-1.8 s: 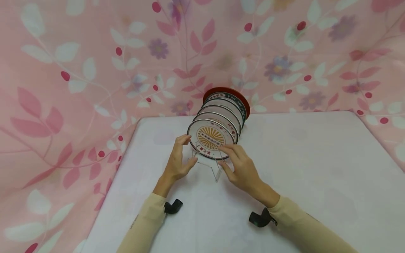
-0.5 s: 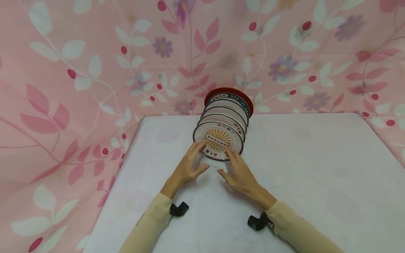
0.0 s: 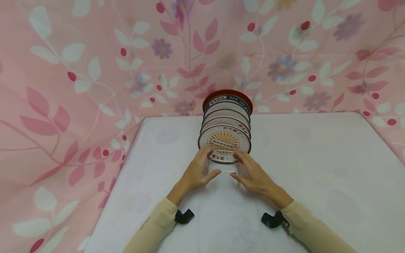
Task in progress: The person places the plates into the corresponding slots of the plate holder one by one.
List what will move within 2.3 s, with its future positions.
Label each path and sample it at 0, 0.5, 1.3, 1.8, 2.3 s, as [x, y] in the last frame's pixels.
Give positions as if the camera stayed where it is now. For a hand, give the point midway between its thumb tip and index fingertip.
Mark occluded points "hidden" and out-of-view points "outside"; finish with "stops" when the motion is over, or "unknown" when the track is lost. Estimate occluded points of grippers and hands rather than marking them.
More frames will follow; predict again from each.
left hand: [217, 159] [225, 162] [227, 163] stops
right hand: [231, 163] [239, 165] stops

